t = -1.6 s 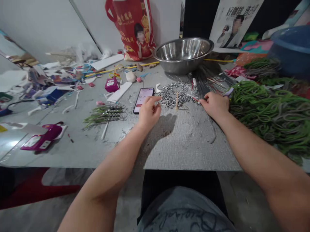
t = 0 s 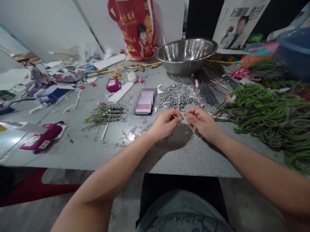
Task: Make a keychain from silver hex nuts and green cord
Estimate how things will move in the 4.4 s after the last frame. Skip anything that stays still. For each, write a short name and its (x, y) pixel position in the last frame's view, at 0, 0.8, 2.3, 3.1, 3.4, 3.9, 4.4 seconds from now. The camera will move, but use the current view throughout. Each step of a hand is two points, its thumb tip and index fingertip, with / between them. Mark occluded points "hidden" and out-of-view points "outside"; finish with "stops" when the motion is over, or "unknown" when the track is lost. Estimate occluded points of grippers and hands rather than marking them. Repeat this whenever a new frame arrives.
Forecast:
thin steel keyring wire: (173, 93) (210, 85) (186, 117) (206, 94) (193, 116) (190, 115) (190, 129)
left hand: (182, 119)/(180, 122) (190, 137)/(188, 136) (180, 115)/(180, 117) (187, 130)/(187, 131) (187, 131)/(186, 133) (177, 118)/(183, 114) (174, 106)/(177, 104)
right hand: (185, 115)/(184, 117) (192, 111)/(192, 112) (184, 122)/(181, 124) (184, 120)/(189, 124) (187, 121)/(190, 119) (199, 106)/(200, 106) (181, 127)/(176, 127)

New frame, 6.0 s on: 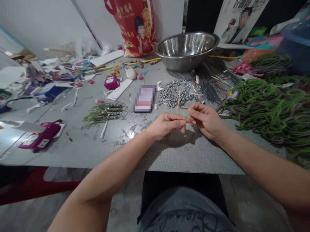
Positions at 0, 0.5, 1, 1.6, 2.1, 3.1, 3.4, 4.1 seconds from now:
thin steel keyring wire: (188, 120) (187, 108) (182, 108) (186, 119) (190, 126) (188, 122) (187, 122) (184, 121)
left hand: (188, 122)/(190, 125) (175, 107)/(181, 106) (178, 108)/(180, 105) (186, 123)/(185, 130) (188, 132)/(194, 131) (189, 125)/(191, 129) (188, 120)/(188, 122) (186, 120)/(183, 128)
right hand: (189, 110)/(191, 112) (191, 107)/(197, 111) (181, 128)/(180, 130) (183, 117)/(188, 116) (190, 119)/(183, 117) (187, 114)/(183, 117) (185, 115)/(183, 118) (183, 118)/(186, 126)

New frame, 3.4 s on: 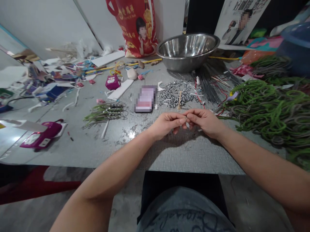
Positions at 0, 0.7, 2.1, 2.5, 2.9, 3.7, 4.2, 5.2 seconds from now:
left hand: (189, 120)/(189, 123) (186, 121)/(184, 128) (189, 118)/(186, 129) (189, 118)/(187, 129) (186, 116)/(181, 127) (186, 116)/(182, 129) (184, 123)/(180, 134) (187, 117)/(183, 131)
right hand: (186, 116)/(183, 119) (183, 118)/(186, 126) (184, 117)/(185, 127) (184, 118)/(188, 127) (183, 119)/(185, 123) (184, 121)/(185, 127) (184, 122)/(185, 129) (184, 119)/(185, 129)

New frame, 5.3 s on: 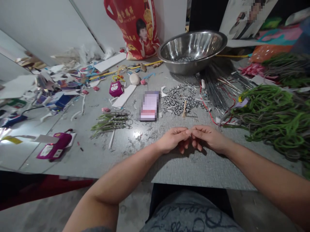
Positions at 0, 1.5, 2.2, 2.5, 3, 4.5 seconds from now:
thin steel keyring wire: (191, 132) (190, 127) (192, 126) (187, 128) hidden hidden
green cord: hidden hidden hidden hidden (233, 110) (194, 128)
left hand: (194, 130)/(192, 143) (192, 128)/(188, 130) (191, 130)/(188, 133) (183, 129)/(182, 134) (178, 122)/(177, 120) (194, 132)/(194, 127)
right hand: (191, 131)/(194, 141) (189, 127)/(191, 131) (191, 123)/(192, 128) (190, 127)/(193, 131) (237, 100)/(236, 101) (195, 128)/(185, 120)

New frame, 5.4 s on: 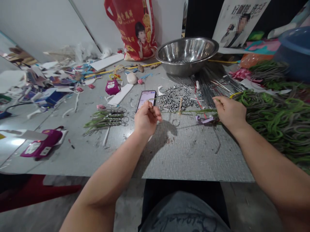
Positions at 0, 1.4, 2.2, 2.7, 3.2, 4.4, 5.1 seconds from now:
green cord: (191, 111) (183, 122) (176, 100) (179, 100) (180, 121) (170, 136) (187, 129)
left hand: (148, 99)/(150, 108) (156, 100)/(159, 108) (130, 93)/(135, 99) (118, 92)/(124, 96) (136, 92)/(139, 101) (154, 104)/(156, 109) (186, 125)/(182, 133)
right hand: (215, 101)/(212, 99) (191, 128)/(191, 133) (208, 101)/(208, 102) (234, 90)/(230, 94) (213, 103)/(210, 109) (216, 95)/(217, 110) (184, 132)/(191, 134)

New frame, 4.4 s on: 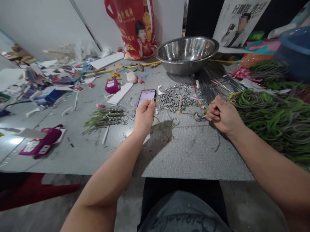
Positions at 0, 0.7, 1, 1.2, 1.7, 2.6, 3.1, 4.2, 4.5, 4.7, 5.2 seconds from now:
green cord: (170, 134) (187, 128) (188, 123) (187, 122) (189, 116) (186, 103) (183, 114) (183, 114) (183, 114) (183, 114) (180, 114)
grey cord: (219, 138) (219, 138) (219, 138) (219, 138) (219, 138) (219, 138) (219, 138) (180, 149) (178, 147) (184, 132) (185, 117)
left hand: (154, 102)/(156, 107) (186, 124)/(182, 132) (186, 124)/(185, 131) (183, 121)/(181, 128) (181, 119)/(178, 127) (154, 100)/(151, 102) (161, 111)/(163, 111) (187, 125)/(179, 136) (185, 128)/(182, 132) (182, 119)/(181, 125) (166, 104)/(165, 114)
right hand: (216, 94)/(217, 109) (184, 131)/(191, 133) (189, 123)/(191, 128) (190, 123)/(190, 125) (197, 113)/(198, 117) (217, 94)/(220, 96) (217, 106)/(211, 107) (180, 143)/(178, 149) (179, 140)/(178, 148) (190, 123)/(189, 127) (193, 115)/(192, 116)

